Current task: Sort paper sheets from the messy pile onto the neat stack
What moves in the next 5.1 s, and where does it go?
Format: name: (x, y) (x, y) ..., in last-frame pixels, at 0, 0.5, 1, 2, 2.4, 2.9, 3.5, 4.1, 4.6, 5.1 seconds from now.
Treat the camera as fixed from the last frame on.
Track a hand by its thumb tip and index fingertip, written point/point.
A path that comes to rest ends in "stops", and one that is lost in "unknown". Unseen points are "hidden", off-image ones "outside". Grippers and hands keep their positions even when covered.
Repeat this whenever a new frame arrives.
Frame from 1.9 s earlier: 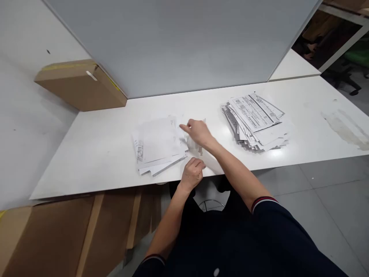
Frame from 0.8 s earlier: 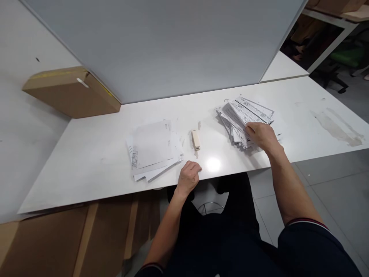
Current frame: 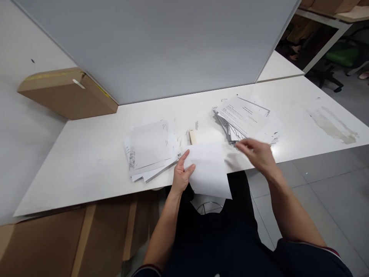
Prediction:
white paper sheet with dense printed form: (209, 170) (207, 167) (207, 169) (209, 173) (162, 185) (202, 198) (206, 155) (204, 146) (201, 145) (200, 147)
white paper sheet with printed text: (243, 116) (239, 114) (233, 113) (211, 173) (213, 167) (208, 194) (207, 153) (204, 146) (202, 145) (200, 147)
right hand: (234, 146)/(234, 147) (237, 128)/(239, 130) (255, 133)/(250, 133) (228, 164)/(226, 165) (221, 162)/(217, 159) (204, 167)/(201, 163) (222, 148)/(227, 146) (217, 146)/(225, 139) (221, 140)/(221, 137) (220, 143)/(218, 138)

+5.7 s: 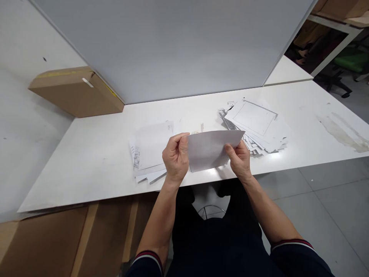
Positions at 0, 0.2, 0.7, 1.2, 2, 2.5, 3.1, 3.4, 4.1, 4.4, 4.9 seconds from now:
white paper sheet with dense printed form: (210, 149) (210, 148) (207, 154) (226, 185) (225, 171) (225, 170) (236, 172) (168, 150) (149, 156) stops
white paper sheet with printed text: (210, 149) (210, 148) (207, 154) (226, 185) (225, 171) (225, 170) (236, 172) (168, 150) (148, 156) stops
white paper sheet with thin border: (253, 116) (253, 116) (253, 116) (253, 116) (253, 116) (253, 116) (253, 116) (253, 116) (253, 116) (251, 116) (246, 127)
left hand: (185, 139)/(189, 136) (182, 136)/(187, 135) (174, 136)/(179, 138) (198, 156)/(199, 164) (195, 152)/(204, 145) (196, 155)/(203, 146) (196, 165)/(204, 159) unknown
right hand: (227, 145)/(226, 142) (226, 147)/(226, 144) (225, 158)/(228, 160) (238, 180)/(239, 184) (232, 167)/(232, 169) (232, 167)/(231, 169) (245, 163)/(240, 161) (183, 142)/(188, 147) (250, 130)/(254, 120) (252, 133)/(253, 128) (261, 129)/(256, 129)

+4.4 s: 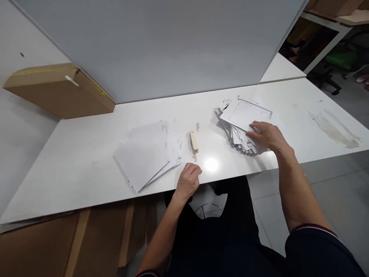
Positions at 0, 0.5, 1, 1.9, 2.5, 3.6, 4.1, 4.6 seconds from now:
white paper sheet with thin border: (247, 115) (242, 126) (214, 158) (205, 168) (203, 166) (199, 169) (196, 171) (191, 173)
white paper sheet with faint print: hidden hidden (253, 121) (246, 118) (267, 123) (236, 156) (188, 181) (190, 176)
left hand: (195, 172)/(204, 174) (195, 171)/(204, 174) (195, 172)/(196, 155) (193, 165)/(196, 161) (193, 164)/(197, 161) (183, 159)/(187, 156) unknown
right hand: (248, 132)/(248, 127) (256, 128)/(252, 128) (239, 179)/(229, 177) (246, 130)/(244, 129) (296, 142)/(288, 146) (246, 155)/(244, 160) (206, 170)/(208, 175) (214, 170)/(219, 174)

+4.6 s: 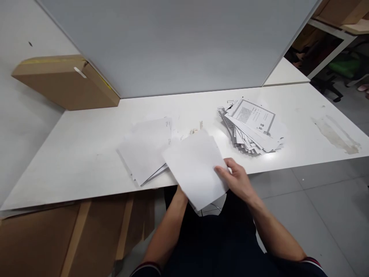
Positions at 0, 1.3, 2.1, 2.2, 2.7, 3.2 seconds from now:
white paper sheet with thin border: (196, 168) (212, 155) (215, 161) (217, 160) (213, 155) (224, 180)
white paper sheet with faint print: (195, 171) (213, 156) (215, 161) (218, 161) (215, 155) (225, 180)
left hand: (187, 157)/(197, 155) (196, 157)/(191, 142) (199, 160)/(201, 155) (197, 160)/(195, 150) (195, 155)/(194, 166) (200, 172)/(196, 161)
right hand: (217, 166)/(222, 172) (238, 153)/(232, 158) (232, 158)/(232, 163) (236, 157)/(233, 160) (227, 154)/(224, 149) (230, 165)/(233, 169)

